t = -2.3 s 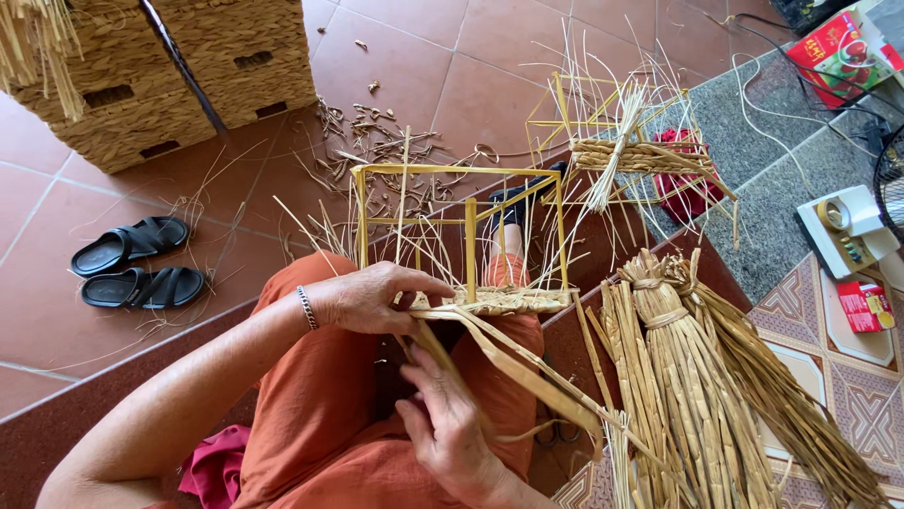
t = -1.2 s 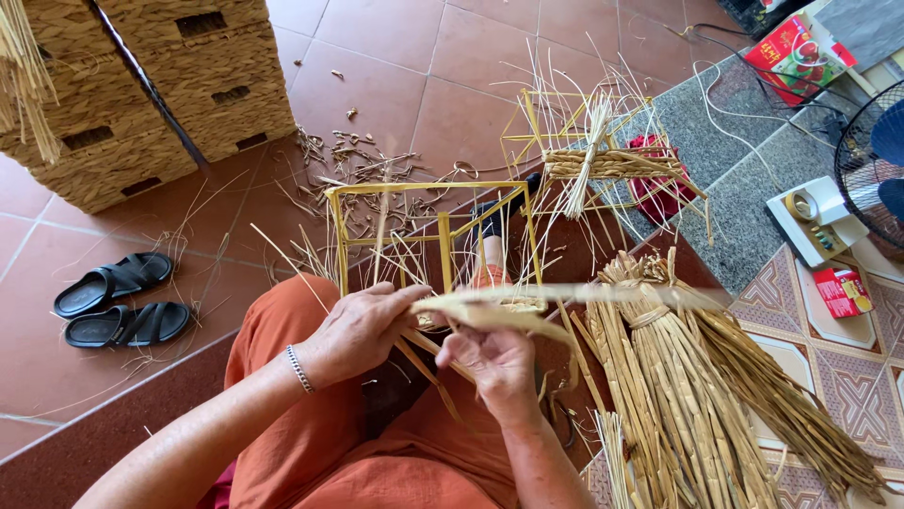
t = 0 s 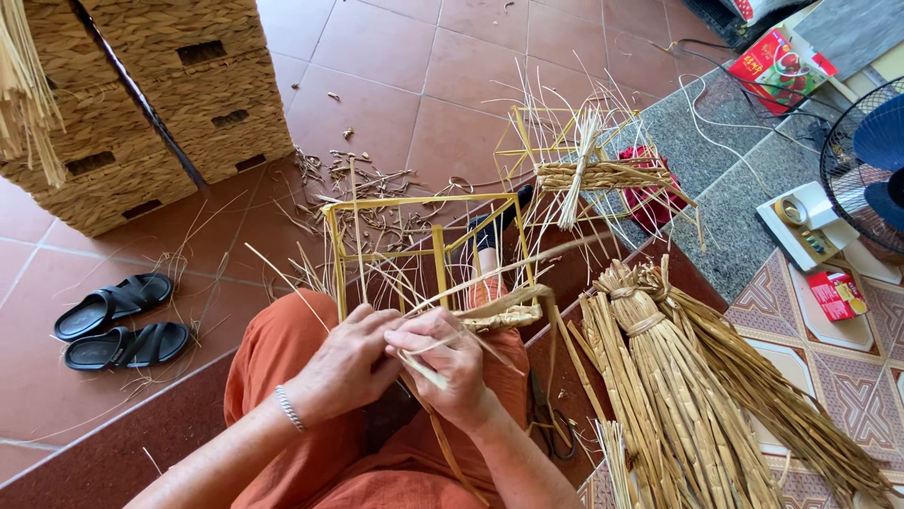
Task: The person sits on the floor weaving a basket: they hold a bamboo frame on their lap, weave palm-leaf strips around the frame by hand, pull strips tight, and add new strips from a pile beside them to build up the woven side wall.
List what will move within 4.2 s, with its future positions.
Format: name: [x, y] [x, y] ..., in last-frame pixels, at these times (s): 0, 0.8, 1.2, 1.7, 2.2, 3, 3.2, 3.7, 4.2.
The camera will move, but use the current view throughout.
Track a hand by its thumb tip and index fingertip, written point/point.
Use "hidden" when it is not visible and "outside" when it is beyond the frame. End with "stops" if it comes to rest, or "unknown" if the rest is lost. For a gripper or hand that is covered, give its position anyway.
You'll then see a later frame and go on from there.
dried palm-leaf weaving strips: [445, 339] [427, 359] [423, 378] [426, 369] [447, 354] [454, 349] [451, 345] [455, 333] [447, 332]
left hand: [395, 357]/[401, 335] [399, 330]/[388, 326] [409, 318]/[401, 311] [409, 320]/[402, 311] [409, 311]/[388, 284] [415, 329]/[430, 308] [416, 343]/[434, 318] [432, 333]/[435, 307] [422, 332]/[426, 314]
right hand: [393, 349]/[392, 338] [426, 338]/[439, 338] [418, 346]/[425, 351] [402, 388]/[420, 367] [447, 326]/[455, 319] [461, 331]/[462, 316] [449, 320]/[448, 307] [458, 319]/[458, 320] [455, 310]/[455, 304]

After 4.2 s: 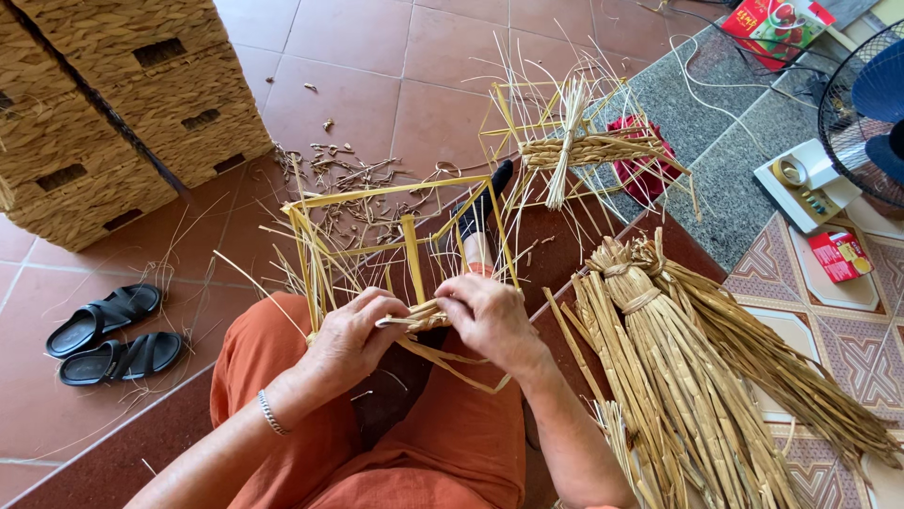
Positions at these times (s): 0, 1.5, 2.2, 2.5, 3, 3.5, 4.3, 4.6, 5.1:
yellow basket frame with woven base: [404, 260] [406, 263] [405, 262] [406, 262] [400, 267] [397, 266] [397, 263] [396, 267] [410, 283]
dried palm-leaf weaving strips: [431, 325] [460, 354] [502, 361] [495, 328] [478, 285] [430, 228] [432, 232] [422, 256] [441, 291]
left hand: [404, 328]/[407, 309] [413, 315]/[402, 299] [410, 309]/[399, 285] [380, 336]/[360, 326] [418, 316]/[415, 306] [406, 300]/[385, 273] [418, 308]/[413, 303] [403, 344]/[402, 299] [393, 361]/[416, 322]
right hand: [438, 302]/[439, 296] [420, 408]/[393, 386] [449, 331]/[451, 316] [463, 319]/[453, 315] [443, 307]/[437, 294] [464, 273]/[456, 265] [419, 281]/[403, 252] [445, 281]/[440, 273] [459, 319]/[458, 309]

